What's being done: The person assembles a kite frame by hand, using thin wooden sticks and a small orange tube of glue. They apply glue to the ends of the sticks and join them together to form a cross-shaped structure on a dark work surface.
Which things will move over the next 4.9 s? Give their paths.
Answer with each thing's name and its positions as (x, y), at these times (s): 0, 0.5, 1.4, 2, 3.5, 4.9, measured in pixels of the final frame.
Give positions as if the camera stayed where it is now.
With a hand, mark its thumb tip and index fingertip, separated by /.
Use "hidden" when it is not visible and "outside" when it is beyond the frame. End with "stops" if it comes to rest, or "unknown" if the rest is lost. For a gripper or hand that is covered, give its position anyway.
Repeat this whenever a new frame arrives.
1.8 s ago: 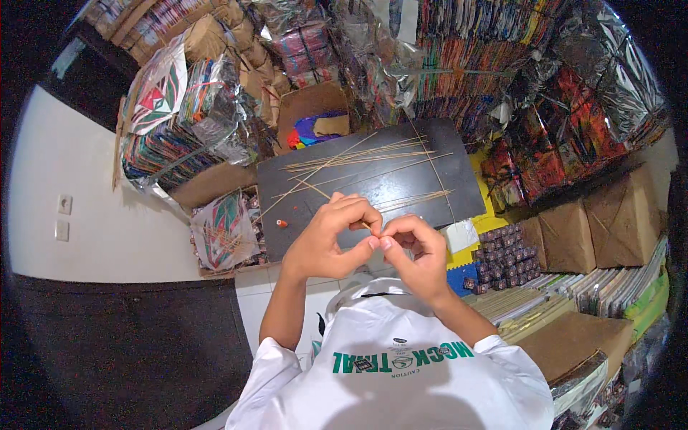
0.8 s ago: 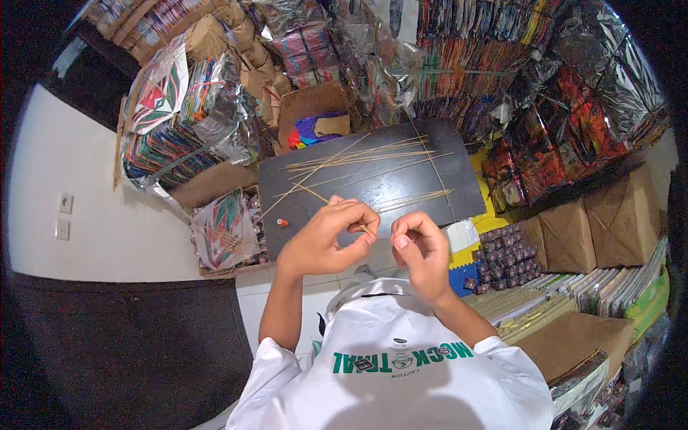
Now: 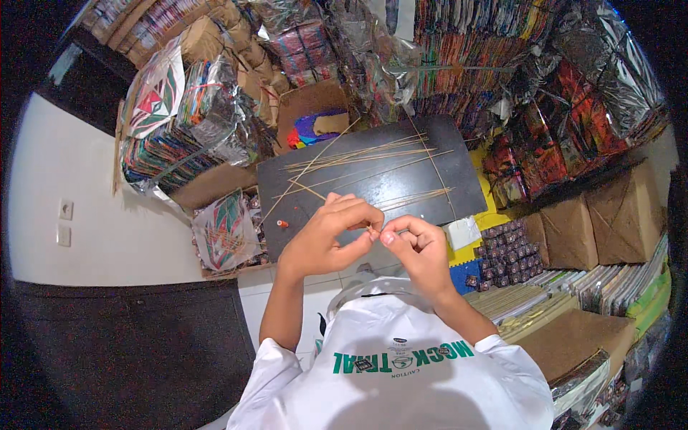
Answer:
cross-shaped wooden stick kite frame: (299, 184) (302, 191) (285, 172) (229, 178) (280, 160) (317, 122)
left hand: (373, 239)/(374, 230) (379, 240)/(374, 228) (349, 236)/(345, 227) (267, 212)/(259, 204) (365, 250)/(365, 240) (326, 135)/(331, 128)
right hand: (384, 237)/(382, 238) (385, 237)/(388, 236) (399, 228)/(395, 229) (484, 230)/(484, 230) (384, 236)/(381, 235) (414, 257)/(416, 251)

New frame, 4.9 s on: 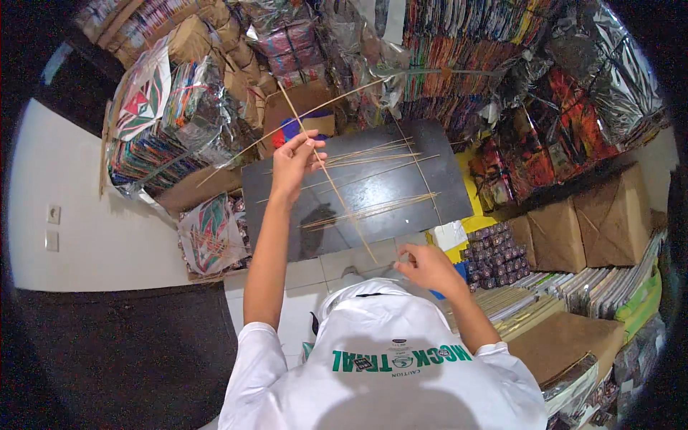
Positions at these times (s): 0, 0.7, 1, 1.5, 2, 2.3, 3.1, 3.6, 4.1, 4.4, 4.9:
cross-shaped wooden stick kite frame: (302, 127) (347, 126) (355, 120) (362, 120) (359, 124) (362, 127) (365, 132) (364, 136) (366, 150) (369, 166) (363, 215)
left hand: (312, 141)/(316, 133) (353, 152)/(360, 141) (359, 147)/(367, 136) (366, 151)/(373, 138) (362, 156)/(371, 151) (365, 160)/(373, 151) (366, 165)/(376, 157) (365, 169)/(375, 161) (367, 179)/(376, 171) (369, 186)/(376, 179) (362, 201)/(377, 187)
right hand: (399, 264)/(401, 258) (375, 201)/(377, 197) (372, 164)/(371, 154) (373, 147)/(377, 138) (375, 156)/(381, 146) (374, 154)/(381, 146) (370, 165)/(374, 150) (371, 168)/(377, 155) (371, 170)/(371, 161) (371, 182)/(372, 172) (374, 207)/(370, 200)

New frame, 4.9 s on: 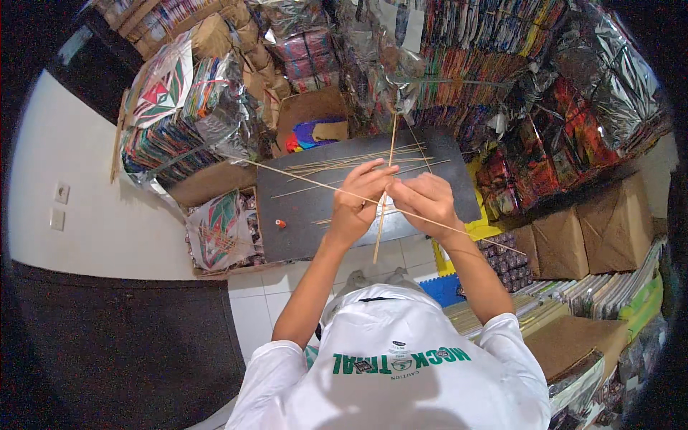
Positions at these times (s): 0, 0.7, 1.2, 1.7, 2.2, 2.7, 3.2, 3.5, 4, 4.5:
cross-shaped wooden stick kite frame: (384, 204) (387, 201) (389, 161) (382, 158) (378, 160) (378, 161) (373, 164) (373, 167) (383, 162) (374, 165)
left hand: (382, 192)/(397, 179) (388, 203)/(393, 189) (369, 174)/(371, 163) (368, 166)/(373, 156) (371, 167)/(372, 161) (372, 168)/(370, 160) (376, 169)/(372, 160) (375, 173)/(372, 162) (363, 185)/(354, 168) (378, 189)/(375, 180)
right hand: (394, 197)/(392, 188) (392, 202)/(393, 192) (394, 178)/(396, 173) (387, 175)/(390, 170) (386, 180)/(388, 171) (386, 178)/(386, 171) (380, 182)/(385, 178) (379, 187)/(384, 182) (389, 176)/(390, 175) (379, 179)/(381, 178)

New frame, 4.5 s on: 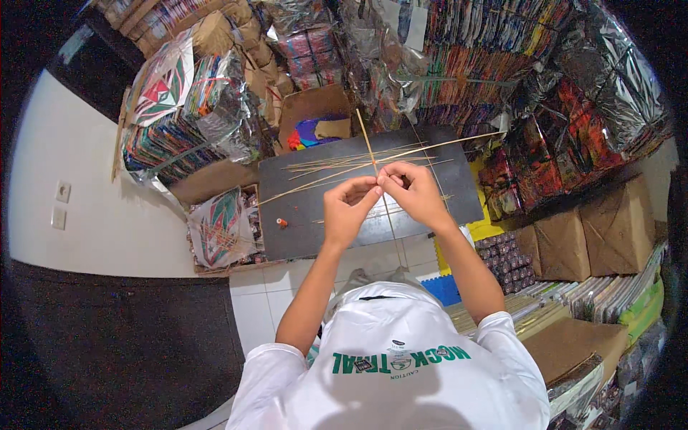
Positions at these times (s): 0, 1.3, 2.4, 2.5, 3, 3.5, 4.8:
cross-shaped wooden stick kite frame: (375, 164) (376, 158) (282, 158) (284, 161) (301, 174) (289, 182) (295, 221)
left hand: (378, 190)/(376, 180) (379, 183)/(378, 178) (293, 178)/(291, 173) (293, 181)/(291, 175) (310, 196)/(308, 189) (281, 197)/(269, 198) (351, 211)/(365, 196)
right hand: (380, 179)/(382, 178) (386, 180)/(388, 172) (418, 193)/(416, 186) (419, 190)/(418, 183) (410, 181)/(410, 173) (414, 182)/(413, 173) (391, 204)/(393, 196)

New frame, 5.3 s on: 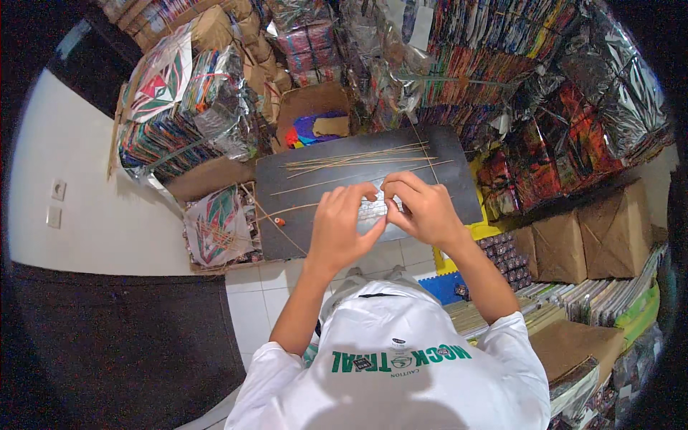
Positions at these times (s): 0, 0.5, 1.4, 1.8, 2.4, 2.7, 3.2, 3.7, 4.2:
cross-shaped wooden stick kite frame: (273, 215) (288, 217) (278, 237) (277, 240) (274, 254) (283, 252) (278, 259) stops
left hand: (377, 214)/(374, 196) (385, 207)/(383, 202) (379, 213)/(380, 210) (378, 208)/(379, 203) (382, 218)/(381, 214) (382, 220)/(380, 216) (383, 222)/(381, 218) (380, 228)/(378, 222) (378, 230)/(375, 223)
right hand: (390, 207)/(390, 196) (393, 207)/(391, 195) (390, 204)/(391, 202) (391, 213)/(390, 204) (394, 213)/(393, 204) (395, 217)/(391, 207) (397, 221)/(392, 213) (396, 224)/(391, 216) (394, 228)/(390, 218)

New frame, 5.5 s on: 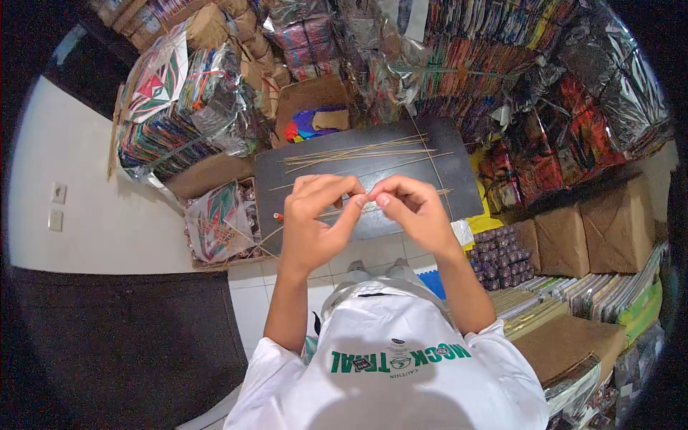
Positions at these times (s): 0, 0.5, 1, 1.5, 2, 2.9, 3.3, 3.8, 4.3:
cross-shaped wooden stick kite frame: (262, 242) (259, 233) (267, 240) (268, 242) (271, 240) (274, 242) (274, 241) (272, 242) (278, 238)
left hand: (360, 201)/(356, 192) (354, 194)/(350, 188) (367, 203)/(365, 194) (368, 207)/(368, 200) (367, 211)/(366, 199) (356, 206)/(357, 199) (366, 207)/(365, 199) stops
right hand: (378, 200)/(370, 194) (381, 190)/(380, 189) (380, 195)/(371, 195) (383, 192)/(377, 195) (379, 202)/(375, 208) (384, 209)/(383, 213) (380, 204)/(376, 209) (380, 201)/(372, 204) (380, 201)/(377, 203)

